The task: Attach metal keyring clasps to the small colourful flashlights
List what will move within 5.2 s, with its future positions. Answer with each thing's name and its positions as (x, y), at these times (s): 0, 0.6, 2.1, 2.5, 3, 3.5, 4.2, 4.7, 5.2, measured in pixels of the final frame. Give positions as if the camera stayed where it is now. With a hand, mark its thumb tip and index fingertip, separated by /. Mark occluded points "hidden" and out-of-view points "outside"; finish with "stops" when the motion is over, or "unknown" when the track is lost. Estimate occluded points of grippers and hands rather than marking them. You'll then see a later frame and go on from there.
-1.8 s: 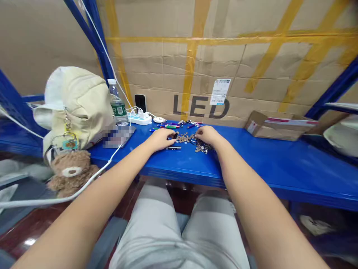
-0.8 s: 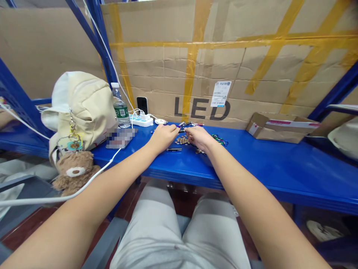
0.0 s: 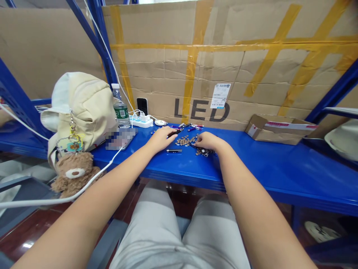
bunch of small colourful flashlights: (174, 133) (176, 133) (177, 135) (173, 131) (175, 134) (177, 135) (182, 126) (169, 133) (170, 137)
left hand: (177, 135)/(178, 132) (178, 137)/(179, 134) (183, 138)/(179, 141) (177, 132)/(175, 135) (178, 135)/(178, 137) (181, 136)/(178, 141) (180, 123)/(182, 127) (169, 130)/(169, 131) (174, 136)/(174, 135)
right hand: (193, 146)/(200, 147) (183, 135)/(182, 135) (181, 127)/(178, 123) (177, 138)/(178, 137) (182, 132)/(184, 137) (182, 135)/(184, 140) (195, 121)/(195, 120) (192, 125)/(192, 124) (191, 139)/(188, 140)

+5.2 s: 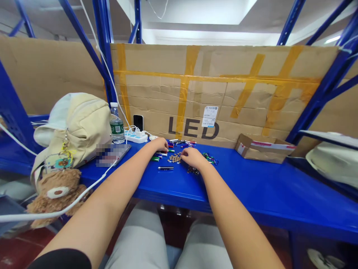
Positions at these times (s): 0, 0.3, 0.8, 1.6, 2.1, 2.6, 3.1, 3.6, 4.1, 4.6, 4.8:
bunch of small colourful flashlights: (163, 154) (163, 154) (164, 155) (177, 144) (177, 144) (176, 144) (177, 145) (174, 144) (174, 145) stops
left hand: (167, 152)/(167, 151) (168, 152)/(165, 152) (167, 152)/(167, 151) (179, 150)/(177, 148) (178, 148)/(177, 145) (175, 148)/(176, 145) (176, 150)/(178, 147) (176, 148)/(175, 144) (176, 151)/(176, 147) stops
right hand: (183, 157)/(181, 158) (180, 162)/(180, 163) (179, 158)/(181, 160) (180, 145)/(180, 145) (181, 145)/(180, 140) (180, 148)/(178, 146) (180, 148)/(180, 149) (184, 155)/(183, 156) (181, 160)/(180, 161) (180, 148)/(179, 149) (181, 148)/(179, 144)

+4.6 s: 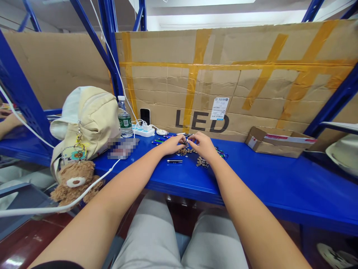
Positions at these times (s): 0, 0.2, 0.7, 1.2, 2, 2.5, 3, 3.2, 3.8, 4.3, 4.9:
right hand: (189, 141)/(187, 142) (190, 141)/(188, 137) (184, 154)/(184, 155) (188, 143)/(188, 143) (187, 155)/(186, 156) (189, 145)/(189, 148) (192, 139)/(191, 139) (200, 138)/(198, 139) (200, 147)/(194, 145) (197, 143)/(193, 142) (190, 139)/(188, 138)

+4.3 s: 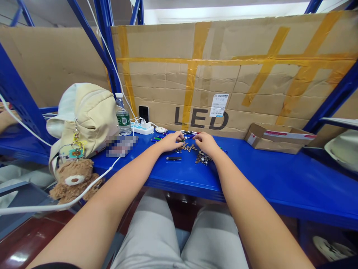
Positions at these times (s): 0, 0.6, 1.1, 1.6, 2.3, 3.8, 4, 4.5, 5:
left hand: (183, 144)/(183, 140) (185, 144)/(186, 140) (188, 137)/(192, 132) (183, 145)/(186, 142) (186, 137)/(186, 135) (182, 141)/(181, 138) stops
right hand: (197, 139)/(192, 139) (188, 136)/(187, 135) (192, 130)/(191, 129) (191, 139)/(186, 138) (193, 134)/(190, 135) (210, 146)/(207, 143) (216, 146)/(213, 141) unknown

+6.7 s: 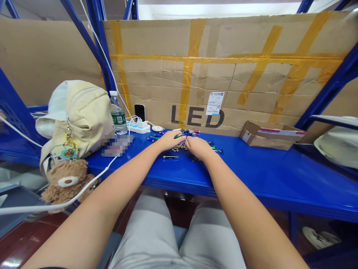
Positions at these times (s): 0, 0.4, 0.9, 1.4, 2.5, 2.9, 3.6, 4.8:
left hand: (184, 137)/(180, 141) (182, 135)/(178, 140) (183, 136)/(179, 141) (183, 134)/(180, 139) (182, 134)/(179, 138) (186, 141)/(181, 143) (186, 136)/(183, 138) (181, 134)/(182, 131)
right hand: (185, 140)/(187, 144) (186, 136)/(187, 139) (190, 134)/(190, 136) (219, 134)/(222, 130) (192, 138)/(190, 138) (186, 143)/(184, 134) (183, 141)/(184, 142) (185, 139)/(184, 143)

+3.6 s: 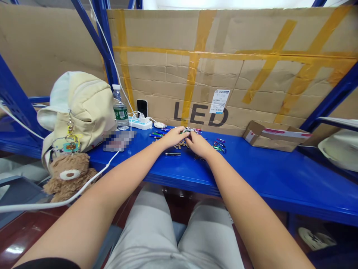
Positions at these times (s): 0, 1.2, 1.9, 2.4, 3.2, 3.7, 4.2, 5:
bunch of small colourful flashlights: (185, 132) (180, 135) (162, 146) stops
small red flashlight: hidden hidden hidden hidden (176, 130) (185, 133) (187, 132) (196, 128)
left hand: (189, 133)/(186, 136) (184, 131)/(185, 128) (170, 120)/(174, 117) (173, 137)/(174, 136) (179, 134)/(180, 132) (185, 138)/(187, 138) (187, 136)/(188, 135) (173, 134)/(176, 136)
right hand: (185, 138)/(186, 139) (187, 136)/(187, 141) (200, 126)/(200, 129) (195, 134)/(194, 137) (189, 141)/(189, 141) (190, 133)/(187, 134) (187, 133)/(187, 131) (200, 124)/(202, 125)

